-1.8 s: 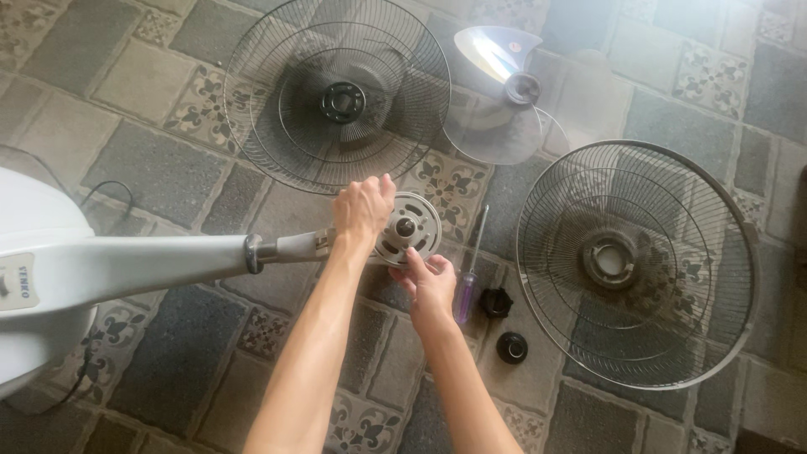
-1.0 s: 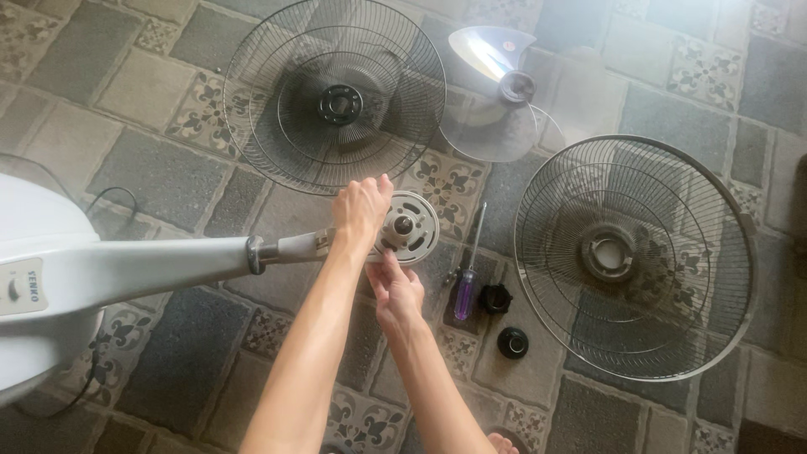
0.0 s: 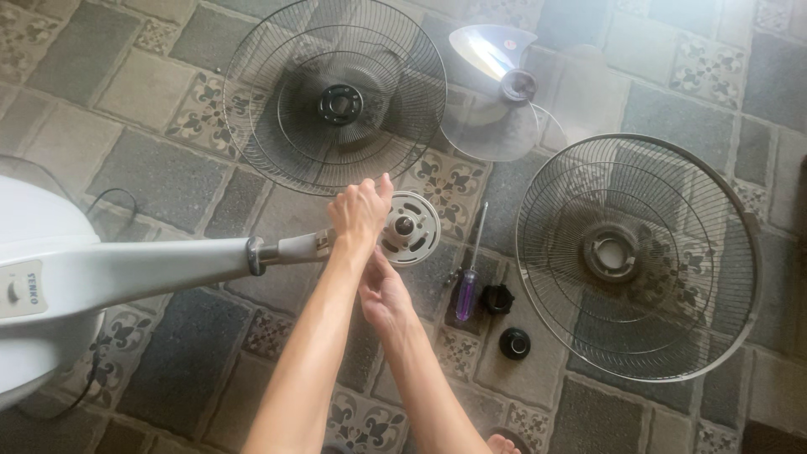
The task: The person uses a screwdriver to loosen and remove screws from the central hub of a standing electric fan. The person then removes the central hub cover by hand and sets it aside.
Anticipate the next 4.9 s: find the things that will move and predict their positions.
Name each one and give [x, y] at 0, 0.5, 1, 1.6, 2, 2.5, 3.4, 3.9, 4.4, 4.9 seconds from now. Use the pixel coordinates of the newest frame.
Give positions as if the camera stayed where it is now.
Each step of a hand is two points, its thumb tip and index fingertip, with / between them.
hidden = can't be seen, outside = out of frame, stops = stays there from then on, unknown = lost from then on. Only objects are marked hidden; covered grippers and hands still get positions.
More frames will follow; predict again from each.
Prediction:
round slotted fan motor hub cover: [405, 228] [406, 226] [406, 235] [398, 233] [394, 230] [398, 228] [399, 234] [397, 238] stops
left hand: [383, 174]/[371, 196] [385, 173]/[373, 195] [373, 213]/[366, 217] [370, 252]/[362, 257] [366, 253]/[361, 259] [353, 239]/[341, 244] [370, 187]/[361, 205] [364, 181]/[360, 214] [363, 189]/[355, 206] [372, 261]/[364, 265]
right hand: [378, 251]/[370, 247] [380, 250]/[369, 244] [432, 279]/[433, 269] [404, 178]/[413, 186] [402, 179]/[408, 188] [436, 194]/[440, 203] [424, 244]/[426, 252] [439, 196]/[429, 212] [430, 194]/[429, 214] [401, 187]/[404, 205]

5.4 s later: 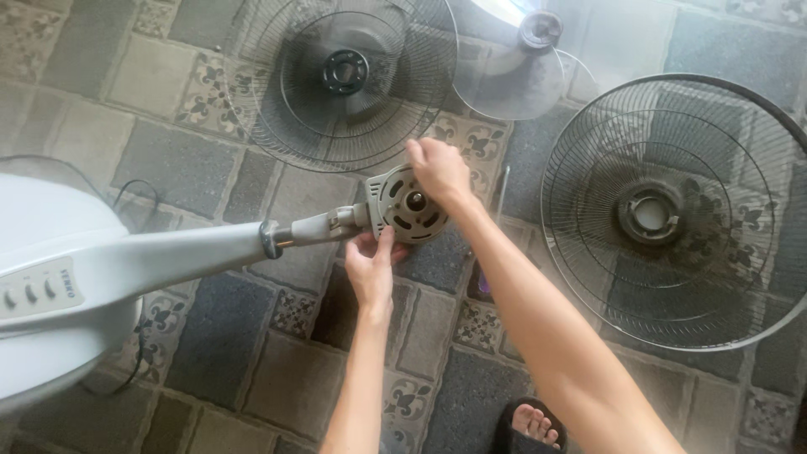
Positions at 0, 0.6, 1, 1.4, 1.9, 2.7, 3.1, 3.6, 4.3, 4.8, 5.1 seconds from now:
left hand: [388, 226]/[378, 229] [412, 246]/[389, 149] [410, 242]/[394, 151] [410, 242]/[394, 150] [414, 240]/[394, 151] [390, 220]/[382, 220] [391, 220]/[393, 221] [395, 219]/[393, 225] [415, 224]/[416, 232] [365, 189]/[356, 193] [376, 149]/[369, 167]
right hand: [412, 139]/[420, 162] [446, 207]/[456, 203] [445, 208]/[455, 206] [444, 207]/[451, 207] [433, 222]/[445, 214] [434, 133]/[442, 146] [437, 140]/[436, 153] [438, 140]/[439, 158] [392, 145]/[399, 152] [455, 152]/[464, 155] [448, 198]/[453, 193]

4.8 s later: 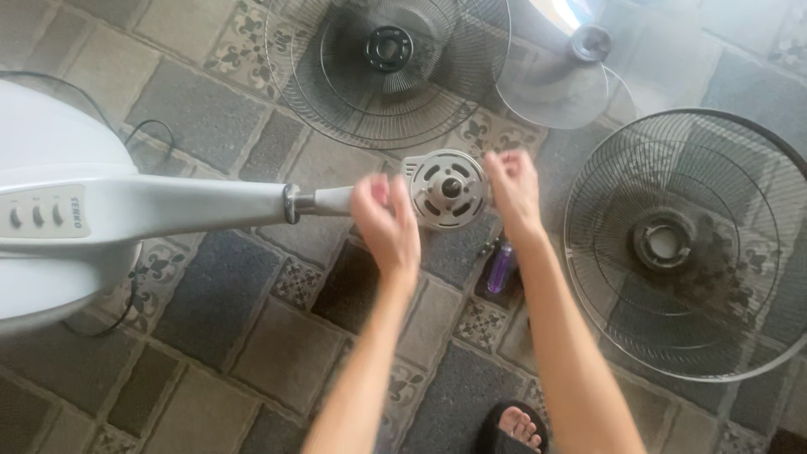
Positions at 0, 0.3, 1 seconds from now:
left hand: [398, 179]/[386, 182] [410, 140]/[398, 157] [410, 144]/[398, 157]
right hand: [489, 156]/[495, 160] [474, 200]/[478, 197] [478, 200]/[476, 203]

